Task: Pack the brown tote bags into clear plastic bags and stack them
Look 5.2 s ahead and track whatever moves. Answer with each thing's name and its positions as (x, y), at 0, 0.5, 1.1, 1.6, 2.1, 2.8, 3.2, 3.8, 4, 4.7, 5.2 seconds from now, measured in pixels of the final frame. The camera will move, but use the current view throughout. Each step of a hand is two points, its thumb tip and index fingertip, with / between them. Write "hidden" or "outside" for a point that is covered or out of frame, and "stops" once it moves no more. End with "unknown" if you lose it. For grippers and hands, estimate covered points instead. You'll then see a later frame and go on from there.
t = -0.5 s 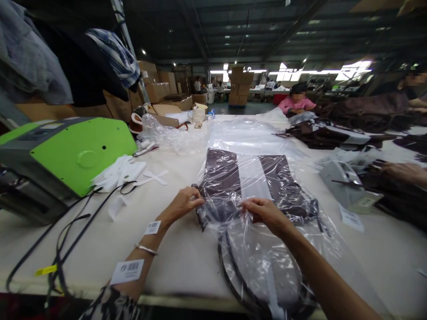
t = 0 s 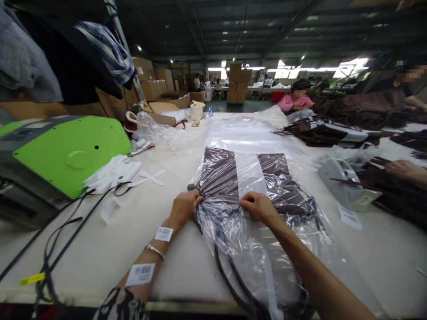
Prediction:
piece of clear tape: hidden hidden hidden hidden hidden (366, 213) (287, 201) (239, 207) hidden hidden hidden
left hand: (200, 198)/(197, 200) (236, 200)/(233, 197) (235, 197)/(232, 198) (239, 196)/(233, 200) (240, 196)/(232, 200) (237, 197)/(235, 201) (235, 198)/(235, 200) (235, 201)/(233, 199) (235, 201)/(233, 199) (232, 194)/(229, 192) (208, 190)/(199, 182)
right hand: (241, 202)/(241, 205) (244, 203)/(245, 204) (385, 184)/(383, 184) (356, 180)/(361, 186) unknown

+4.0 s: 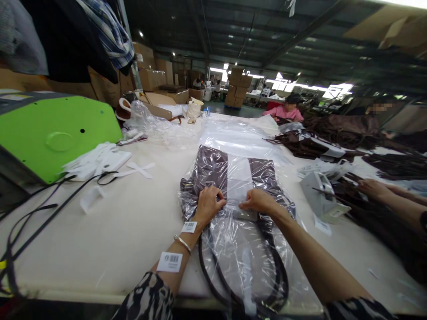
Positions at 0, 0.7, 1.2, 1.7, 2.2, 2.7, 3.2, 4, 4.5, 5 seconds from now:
brown tote bag in clear plastic bag: (238, 204) (238, 203) (238, 205) (240, 191) (241, 196) (239, 193) (239, 198) (237, 193) (235, 191) (234, 191)
left hand: (223, 200)/(222, 199) (221, 193)/(219, 191) (199, 188)/(190, 179) (209, 193)/(214, 191) (195, 238)/(190, 233) (197, 237)/(199, 242) (194, 257)/(209, 251) (202, 268)/(195, 253) (207, 221)/(207, 217) (226, 191)/(224, 193)
right hand: (236, 203)/(246, 204) (249, 201)/(253, 200) (277, 203)/(283, 209) (276, 204)/(281, 201) (207, 235)/(203, 233) (195, 236)/(195, 227) (215, 229)/(205, 222) (248, 214)/(241, 215) (222, 200)/(226, 202) (224, 199)/(227, 196)

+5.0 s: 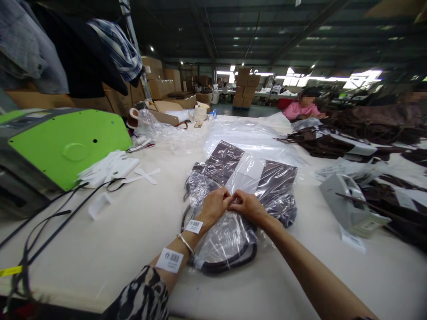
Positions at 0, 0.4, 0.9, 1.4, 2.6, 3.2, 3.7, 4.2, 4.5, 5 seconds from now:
piece of clear tape: hidden hidden hidden hidden hidden (230, 196) (220, 206) (229, 206) (230, 201) (229, 200)
right hand: (230, 206)/(233, 203) (259, 215)/(263, 218) (391, 227)/(388, 224) (369, 203)/(372, 207) (223, 235)/(226, 232) (232, 198)/(232, 198) (230, 208)/(223, 204) (233, 215)/(234, 198) (233, 202)/(230, 201) (231, 196)/(232, 207)

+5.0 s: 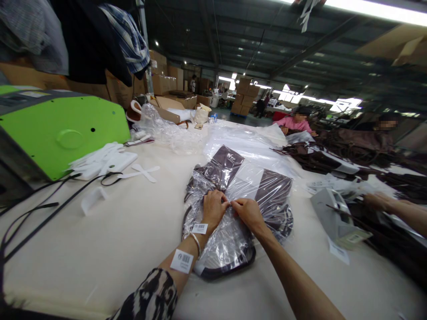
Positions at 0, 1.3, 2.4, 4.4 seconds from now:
right hand: (232, 201)/(232, 212) (243, 203)/(232, 201) (259, 179)/(264, 162) (346, 242)/(345, 243)

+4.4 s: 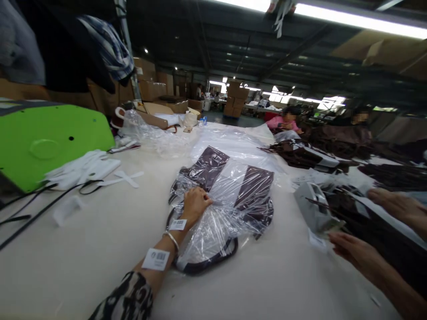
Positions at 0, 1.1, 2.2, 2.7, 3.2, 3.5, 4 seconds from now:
piece of clear tape: hidden hidden hidden (341, 227) (304, 222) (211, 207) hidden
left hand: (211, 200)/(209, 201) (208, 201)/(208, 201) (205, 207)/(201, 209) (204, 207)/(201, 211) (204, 210)/(203, 212) stops
right hand: (319, 230)/(320, 232) (216, 197)/(217, 175) (327, 206)/(329, 209) (340, 225)/(347, 227) (295, 219)/(294, 221) (215, 206)/(217, 207) (214, 203)/(212, 191)

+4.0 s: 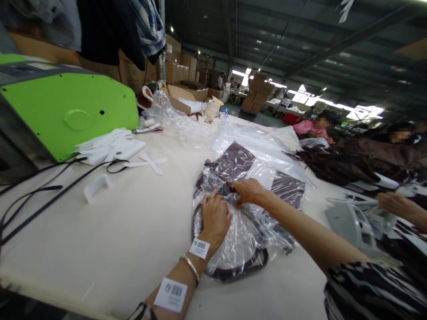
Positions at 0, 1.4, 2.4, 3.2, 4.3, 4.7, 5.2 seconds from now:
brown tote bag in clear plastic bag: (248, 204) (252, 203) (301, 166) (235, 319) (236, 293) (230, 243) (250, 255)
left hand: (228, 214)/(230, 214) (203, 190)/(198, 183) (285, 99)/(288, 111) (253, 174)/(249, 180) (161, 268)/(160, 268) (170, 298)/(170, 282) outside
right hand: (239, 207)/(237, 193) (266, 203)/(258, 195) (355, 178)/(341, 180) (286, 199)/(287, 199) (311, 303)/(305, 297) (276, 191)/(269, 182) outside

